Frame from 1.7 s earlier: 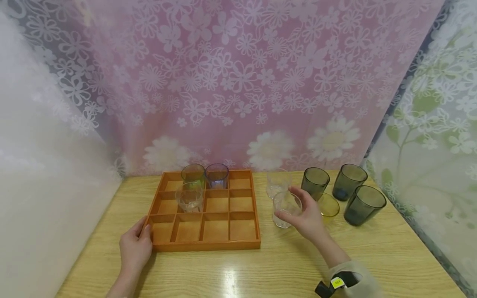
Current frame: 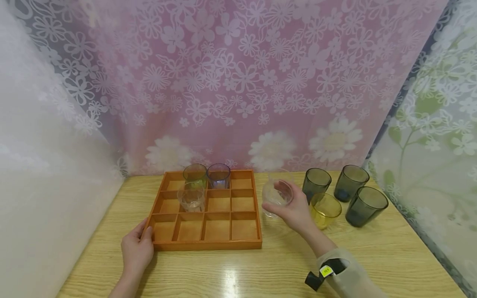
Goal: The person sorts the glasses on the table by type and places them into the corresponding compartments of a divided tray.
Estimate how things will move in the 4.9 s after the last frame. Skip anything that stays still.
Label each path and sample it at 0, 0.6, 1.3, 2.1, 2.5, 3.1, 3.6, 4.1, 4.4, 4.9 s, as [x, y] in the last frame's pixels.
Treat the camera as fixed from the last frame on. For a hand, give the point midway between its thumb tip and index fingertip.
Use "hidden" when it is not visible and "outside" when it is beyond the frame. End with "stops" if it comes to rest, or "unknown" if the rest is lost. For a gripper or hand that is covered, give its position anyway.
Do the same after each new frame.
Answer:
clear faceted glass: hidden [258, 189] [236, 186] [222, 189] [218, 191] [218, 196] stops

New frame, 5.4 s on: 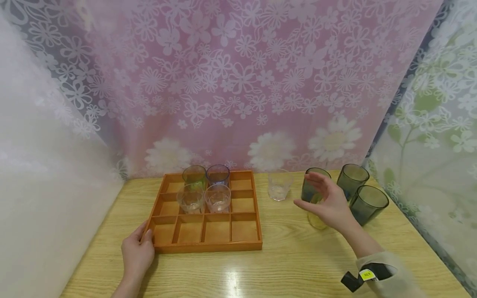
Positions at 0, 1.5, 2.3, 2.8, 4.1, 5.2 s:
yellow glass: [317, 217] [317, 217] [323, 211] [322, 211] [272, 184] [245, 168]
right hand: [306, 188] [332, 199] [324, 205] [321, 204] [272, 183] [245, 167]

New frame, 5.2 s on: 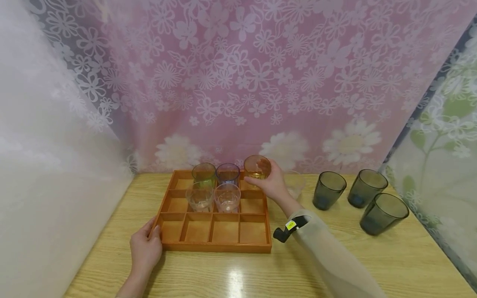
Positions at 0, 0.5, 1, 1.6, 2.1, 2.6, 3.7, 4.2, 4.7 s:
right hand: [256, 167] [255, 169] [255, 172] [256, 173] [261, 170] [267, 168] [296, 176] [292, 180] [289, 177]

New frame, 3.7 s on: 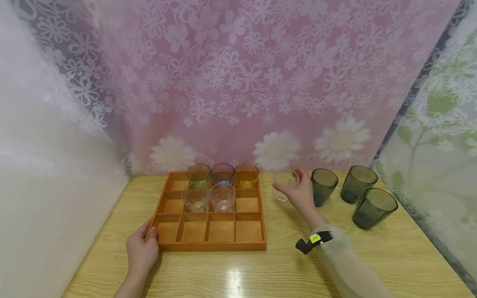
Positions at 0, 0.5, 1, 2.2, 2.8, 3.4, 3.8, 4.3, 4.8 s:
clear faceted glass: [284, 185] [283, 185] [282, 181] [262, 186] [254, 188] [251, 193] [249, 195] stops
right hand: [289, 174] [285, 178] [282, 176] [262, 183] [253, 187] [249, 192] [248, 195] [250, 195] [253, 194]

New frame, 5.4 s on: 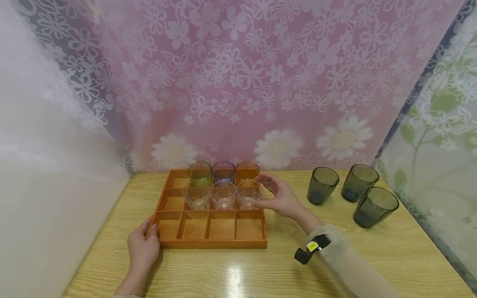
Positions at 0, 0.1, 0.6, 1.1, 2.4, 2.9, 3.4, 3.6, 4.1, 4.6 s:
tall smoky gray glass: [322, 185] [322, 185] [322, 185] [322, 185] [322, 185] [324, 184] [325, 184] [325, 185] [324, 181] [311, 180]
right hand: [260, 189] [261, 188] [273, 183] [296, 174] [331, 166] [325, 176] [319, 181] [320, 182] [318, 178] [303, 176]

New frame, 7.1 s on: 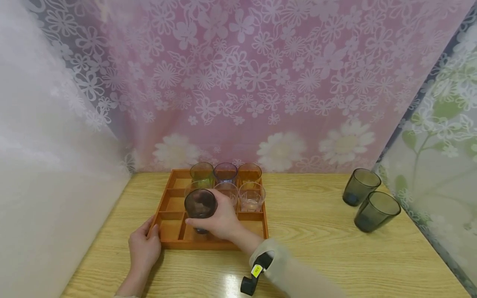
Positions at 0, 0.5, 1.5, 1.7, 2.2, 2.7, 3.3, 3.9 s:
tall smoky gray glass: [201, 209] [194, 215] [192, 220] stops
right hand: [196, 207] [190, 213] [189, 220] [191, 219] [209, 213] [237, 207] [276, 194] [305, 185]

